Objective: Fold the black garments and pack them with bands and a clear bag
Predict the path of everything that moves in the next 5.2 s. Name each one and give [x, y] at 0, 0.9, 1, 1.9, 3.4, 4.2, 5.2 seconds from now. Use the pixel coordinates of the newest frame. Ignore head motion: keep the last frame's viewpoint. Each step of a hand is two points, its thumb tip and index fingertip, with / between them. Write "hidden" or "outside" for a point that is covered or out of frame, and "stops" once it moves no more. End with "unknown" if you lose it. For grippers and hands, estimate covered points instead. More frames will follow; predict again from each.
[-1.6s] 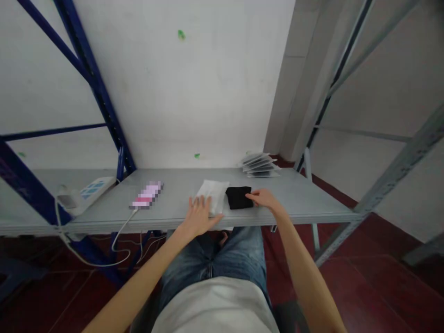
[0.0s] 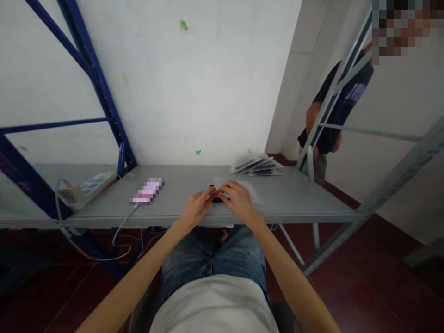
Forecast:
black garment: [217, 197] [224, 192] [225, 191] [218, 189] [219, 188] [221, 195] [215, 196]
clear plastic bag: [238, 190] [251, 184] [254, 187] [292, 191] stops
left hand: [214, 196]/[216, 193] [214, 197]/[216, 192] [220, 203]/[222, 196] [210, 196]/[209, 188] [194, 190]/[192, 180] [194, 200]/[198, 188] [189, 195]/[189, 195]
right hand: [217, 195]/[216, 194] [276, 188]/[273, 185] [270, 186]/[267, 183] [241, 187]/[237, 184] [248, 191]/[242, 182] [255, 201]/[251, 198] [244, 194]/[241, 192]

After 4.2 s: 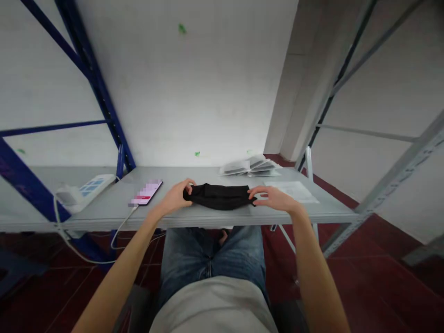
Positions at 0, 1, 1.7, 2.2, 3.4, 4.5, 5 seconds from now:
clear plastic bag: hidden hidden hidden [236, 167] [236, 167] [220, 178] [220, 185]
left hand: [193, 202]/[196, 189] [187, 196]/[188, 197] [206, 198]/[206, 196] [207, 170]/[209, 169] [210, 195]/[207, 185] [215, 189]/[211, 173] [225, 193]/[226, 194]
right hand: [254, 202]/[250, 199] [243, 195]/[240, 192] [241, 184]/[239, 184] [237, 170]/[235, 167] [225, 202]/[230, 192] [234, 182]/[230, 177] [230, 192]/[227, 190]

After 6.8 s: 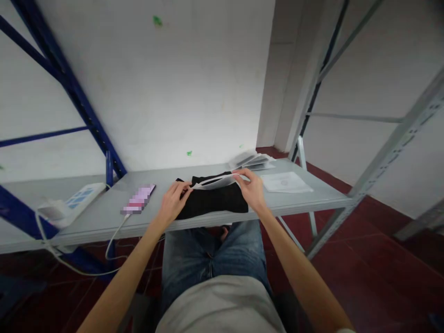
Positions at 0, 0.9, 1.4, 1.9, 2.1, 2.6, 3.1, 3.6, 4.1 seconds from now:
clear plastic bag: [215, 181] [213, 185] [213, 191] [213, 189] [209, 185] [182, 167] [207, 189] [212, 186] [211, 183]
left hand: [191, 190]/[192, 185] [196, 195]/[204, 188] [200, 200]/[207, 192] [197, 201]/[202, 187] [192, 196]/[199, 185] [174, 182]/[177, 190] [192, 193]/[200, 182] [197, 193]/[200, 181] [204, 195]/[207, 195]
right hand: [235, 174]/[234, 176] [223, 183]/[223, 180] [223, 194]/[216, 191] [226, 185]/[219, 183] [235, 178]/[227, 173] [233, 180]/[229, 174] [217, 189]/[213, 175] [208, 198]/[202, 197] [209, 193]/[202, 190]

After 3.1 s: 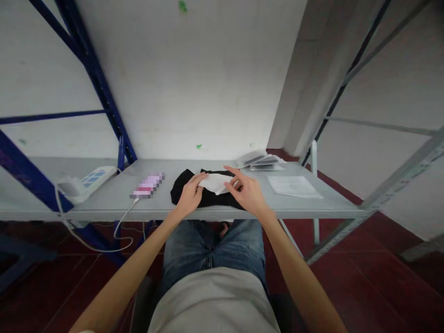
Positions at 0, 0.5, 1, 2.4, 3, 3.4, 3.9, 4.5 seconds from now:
clear plastic bag: [216, 183] [221, 181] [221, 178] [211, 175] [211, 174] [211, 174] [221, 168] [265, 159]
left hand: [201, 185]/[209, 175] [205, 186]/[208, 174] [213, 188]/[216, 188] [214, 185]/[215, 186] [217, 183]/[218, 186] [214, 182]/[216, 183] [198, 171]/[197, 171] [206, 184]/[205, 174]
right hand: [226, 184]/[223, 170] [217, 192]/[211, 190] [218, 187]/[211, 184] [217, 183]/[214, 183] [219, 183]/[216, 185] [220, 184]/[215, 186] [249, 172]/[248, 170] [261, 174]/[261, 166]

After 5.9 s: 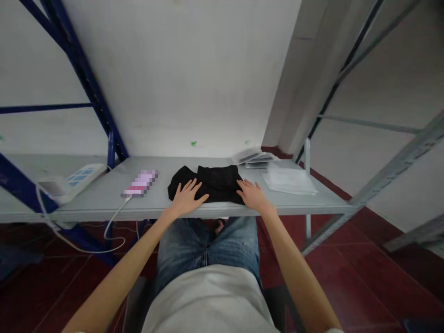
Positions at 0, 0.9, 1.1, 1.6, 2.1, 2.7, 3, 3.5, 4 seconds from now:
left hand: [207, 196]/[202, 184] [198, 170]/[191, 167] [196, 182]/[191, 172] [179, 169]/[180, 168] [183, 176]/[183, 167] [171, 196]/[175, 198] [178, 185]/[182, 180] [174, 166]/[175, 163] [196, 176]/[197, 178]
right hand: [238, 191]/[236, 181] [234, 182]/[235, 174] [231, 180]/[234, 175] [233, 175]/[235, 171] [236, 176]/[237, 170] [252, 203]/[243, 203] [244, 187]/[237, 182] [241, 186]/[236, 180] [243, 168]/[240, 167]

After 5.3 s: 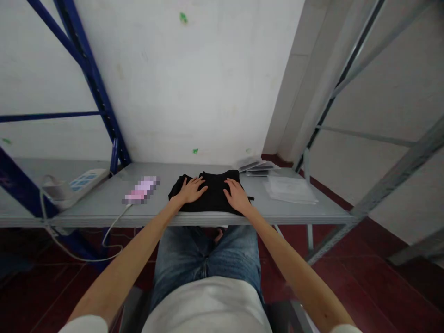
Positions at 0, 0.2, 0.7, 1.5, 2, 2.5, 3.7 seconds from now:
black garment in clear packet: [246, 164] [246, 164] [246, 164] [246, 164] [246, 164] [246, 168] [211, 186]
left hand: [207, 187]/[206, 182] [206, 187]/[204, 181] [207, 182]/[208, 173] [208, 181]/[205, 175] [215, 180]/[212, 174] [224, 197]/[218, 184] [203, 190]/[202, 186]
right hand: [225, 189]/[223, 181] [220, 193]/[224, 182] [226, 182]/[229, 176] [222, 181]/[225, 175] [250, 169]/[246, 159] [252, 166]/[247, 164] [237, 193]/[233, 192]

